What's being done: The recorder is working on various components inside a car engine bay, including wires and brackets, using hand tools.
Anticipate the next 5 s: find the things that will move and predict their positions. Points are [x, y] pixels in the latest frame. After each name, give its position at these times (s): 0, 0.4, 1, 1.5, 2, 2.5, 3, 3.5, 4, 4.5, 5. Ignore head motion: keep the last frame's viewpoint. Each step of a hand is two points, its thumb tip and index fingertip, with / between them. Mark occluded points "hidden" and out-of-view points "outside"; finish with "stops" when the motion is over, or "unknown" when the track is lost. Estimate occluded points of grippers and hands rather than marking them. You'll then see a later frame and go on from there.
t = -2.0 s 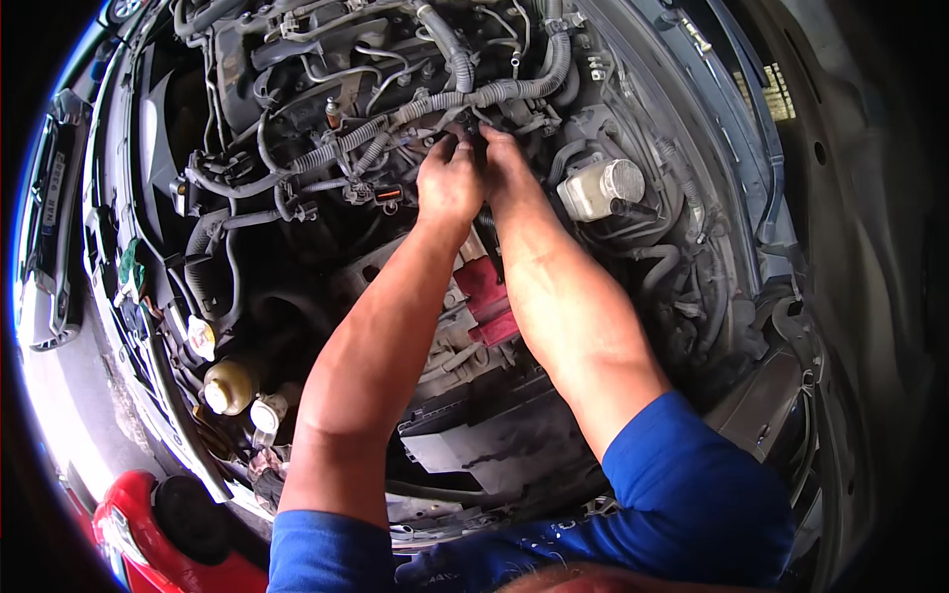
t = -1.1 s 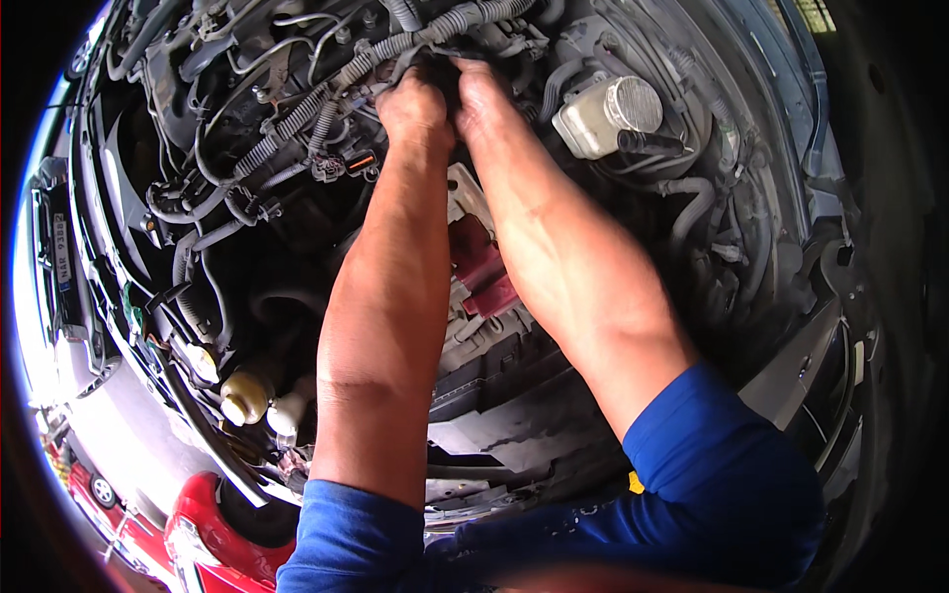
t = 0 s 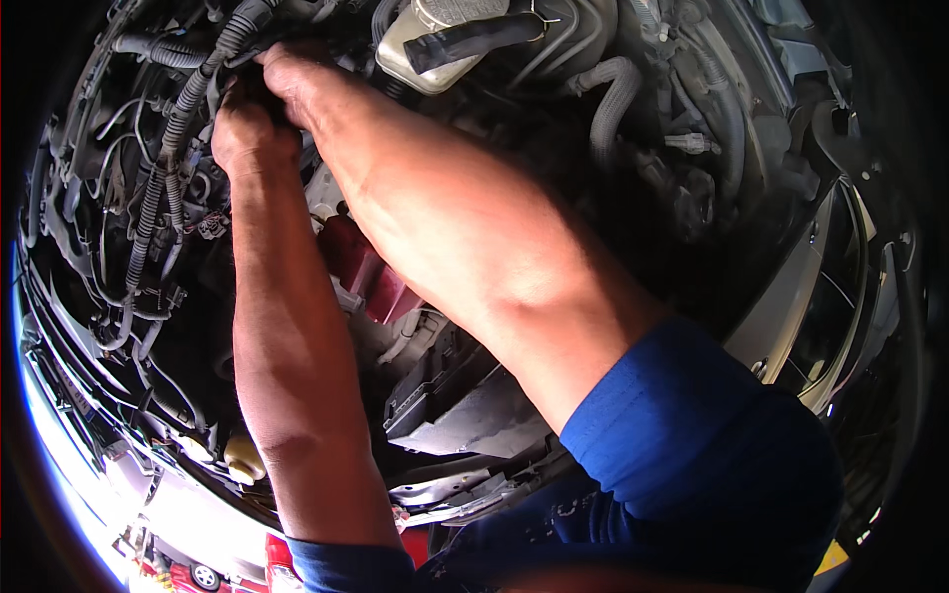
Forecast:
left hand: [238, 80]/[253, 54] [225, 78]/[247, 56] [224, 85]/[246, 66] [238, 71]/[256, 60] [264, 72]/[262, 61] [285, 88]/[287, 74] [294, 71]/[300, 60] [332, 54]/[325, 42] [325, 46]/[328, 46] [325, 47]/[327, 45] [325, 53]/[328, 48]
right hand: [250, 48]/[248, 58] [243, 53]/[245, 58] [234, 55]/[238, 53] [265, 49]/[273, 57] [306, 58]/[293, 61] [364, 9]/[348, 22] [363, 8]/[337, 3] [360, 24]/[347, 27] [363, 20]/[340, 26] [361, 17]/[337, 23] [346, 9]/[336, 16]

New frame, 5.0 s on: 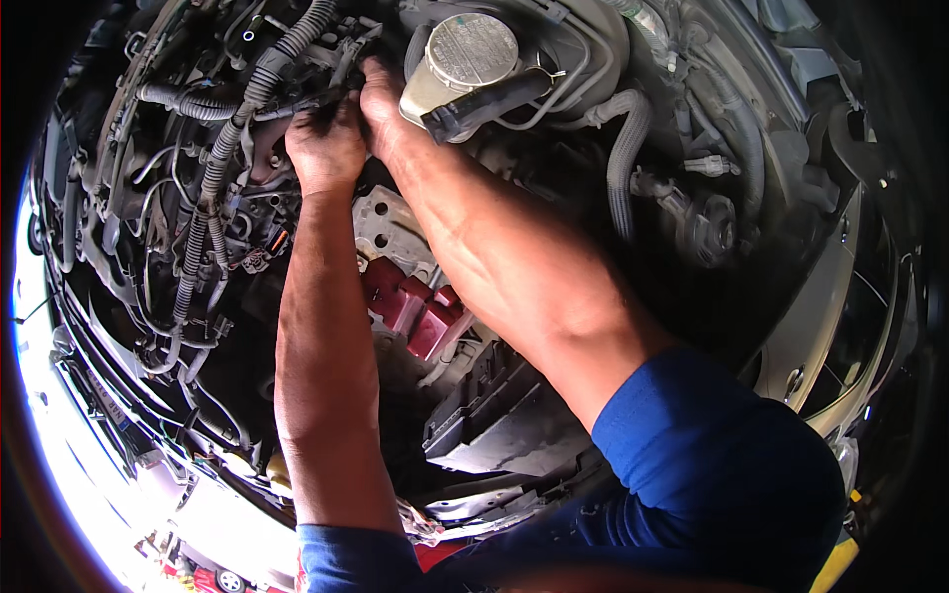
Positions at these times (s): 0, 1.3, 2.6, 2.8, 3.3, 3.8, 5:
black and orange wiring connector: [277, 240] [277, 240] [295, 216] [288, 226] [277, 219] [276, 224] hidden
left hand: [351, 95]/[353, 88] [356, 96]/[347, 85] [283, 240]/[251, 239] [284, 244]/[265, 238] [288, 230]/[265, 222] [290, 238]/[268, 221] [320, 236]/[279, 221]
right hand: [366, 49]/[358, 54] [363, 55]/[344, 57] [309, 192]/[292, 153] [310, 208]/[290, 173] [278, 226]/[275, 208] [282, 233]/[279, 209] [289, 237]/[299, 223]

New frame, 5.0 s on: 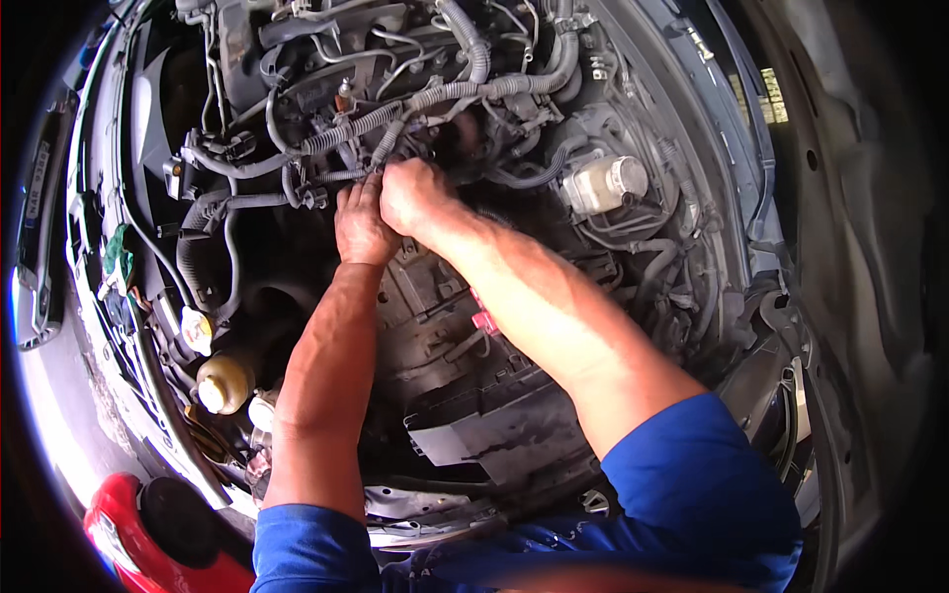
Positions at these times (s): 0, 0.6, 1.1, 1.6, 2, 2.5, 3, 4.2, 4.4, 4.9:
left hand: [398, 207]/[379, 170] [355, 349]/[328, 285] [246, 477]/[208, 468] [264, 471]/[215, 473] [261, 467]/[211, 470] [263, 471]/[216, 470] [268, 472]/[223, 470] [270, 465]/[228, 464] stops
right hand: [389, 187]/[396, 185] [386, 202]/[411, 181] [653, 195]/[663, 175] [581, 85]/[592, 87] [560, 53]/[568, 69] [536, 61]/[558, 81] [539, 52]/[562, 74] [548, 50]/[575, 62] [546, 49]/[569, 58] [538, 38]/[558, 59]

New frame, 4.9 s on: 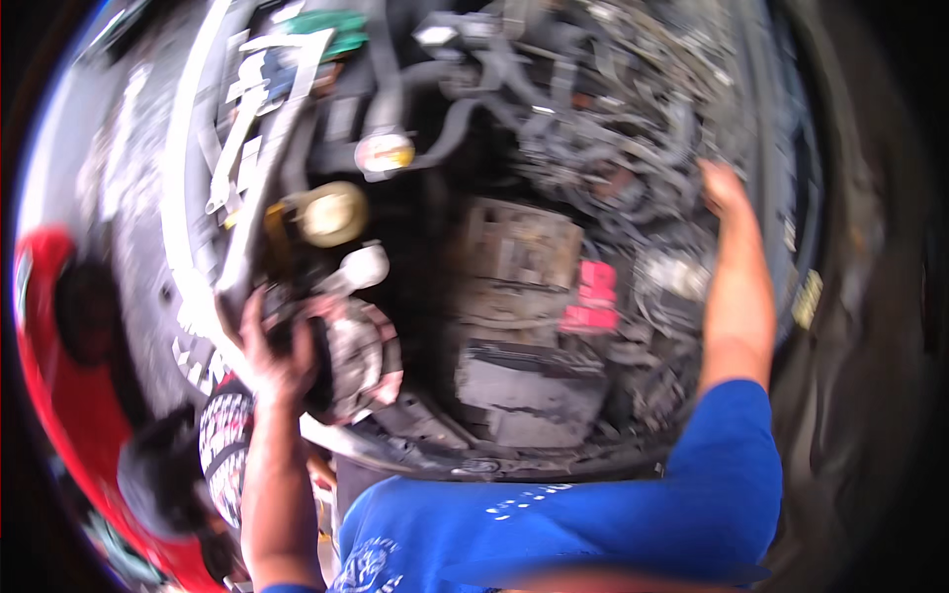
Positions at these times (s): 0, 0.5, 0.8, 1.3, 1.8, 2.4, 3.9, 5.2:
yellow-handled pliers: [274, 240] [274, 240] [274, 240] [274, 240] [274, 240] [274, 240] [417, 229] [729, 208]
left hand: [294, 318]/[258, 289] [285, 315]/[248, 288] [282, 331]/[248, 303] [283, 329]/[247, 303] [287, 331]/[249, 303] [286, 346]/[249, 315] [356, 290]/[337, 233] [569, 355]/[589, 321]
right hand: [698, 158]/[701, 180] [700, 162]/[696, 178] [705, 169]/[704, 180] [706, 171]/[709, 186] [706, 174]/[710, 185] [713, 170]/[713, 191] [420, 286]/[397, 223] [717, 188]/[723, 200]

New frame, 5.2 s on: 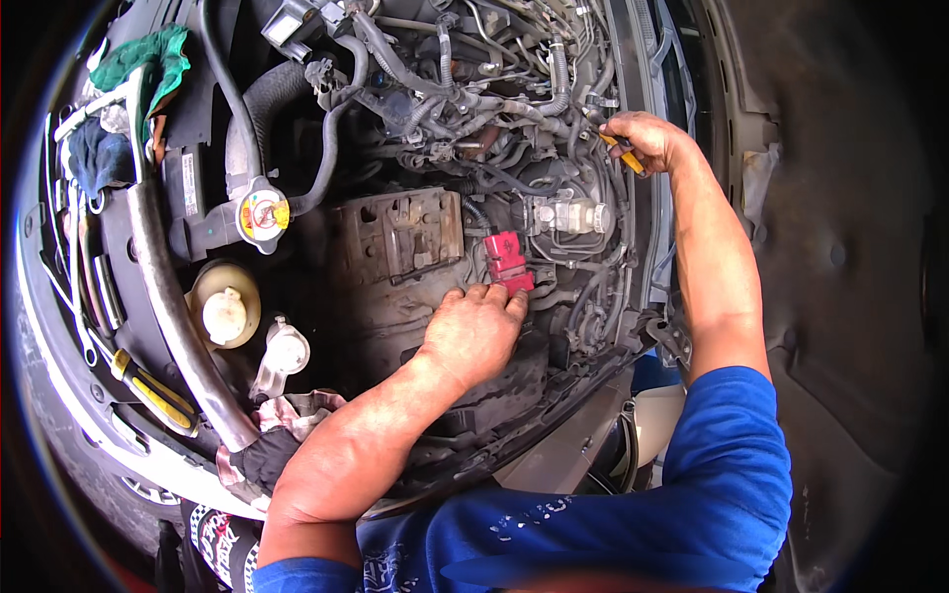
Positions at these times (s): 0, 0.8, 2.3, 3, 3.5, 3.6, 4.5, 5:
yellow-handled pliers: [620, 148] [600, 152] [601, 153] [613, 155] [604, 163] [605, 159] [603, 144] [602, 143]
left hand: [507, 334]/[513, 294] [515, 340]/[518, 298] [517, 340]/[518, 299] [521, 337]/[517, 291] [581, 169]/[559, 139] [582, 159]/[565, 131] [579, 149]/[560, 117] [580, 151]/[566, 119]
right hand: [602, 129]/[607, 136] [591, 139]/[593, 133] [594, 140]/[590, 137] [607, 147]/[607, 153] [592, 148]/[594, 161] [594, 148]/[595, 162] [605, 131]/[596, 143] [610, 124]/[596, 142]

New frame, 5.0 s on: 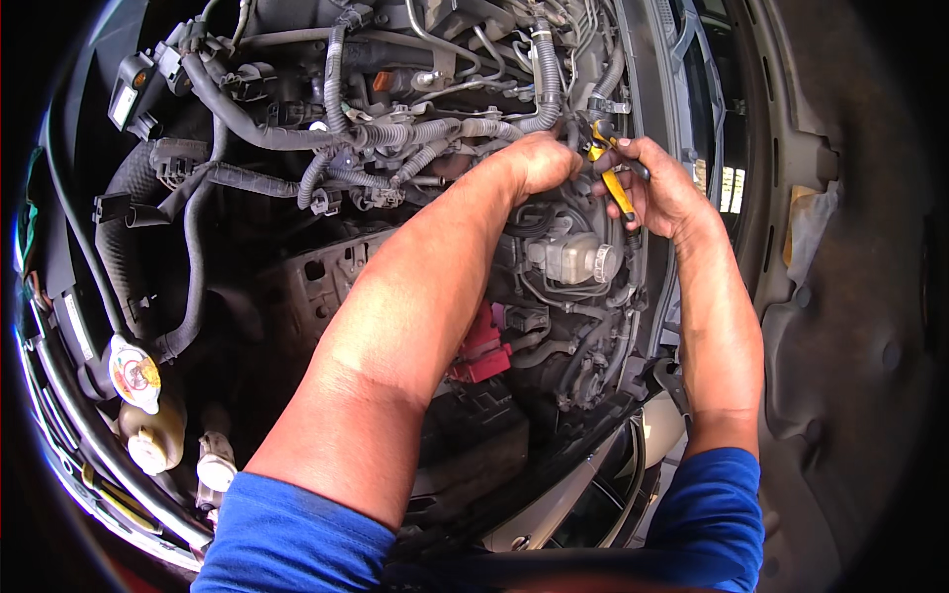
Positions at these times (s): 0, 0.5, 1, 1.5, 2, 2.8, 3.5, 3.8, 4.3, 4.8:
yellow-handled pliers: [608, 170] [608, 152] [589, 249] hidden [55, 369] [74, 442] stops
bent grey pipe with bracket: hidden hidden hidden hidden hidden hidden [306, 155] [269, 146] [292, 293] [308, 286]
left hand: [578, 177]/[562, 129] [576, 172]/[568, 146] [615, 257]/[589, 218] unknown
right hand: [618, 142]/[601, 165] [614, 124]/[600, 153] [602, 303]/[593, 296] [490, 474]/[485, 431] [465, 477]/[473, 449] [350, 128]/[316, 102] [302, 128]/[299, 135] [288, 151]/[302, 145] [332, 259]/[315, 204] [325, 181]/[316, 103]

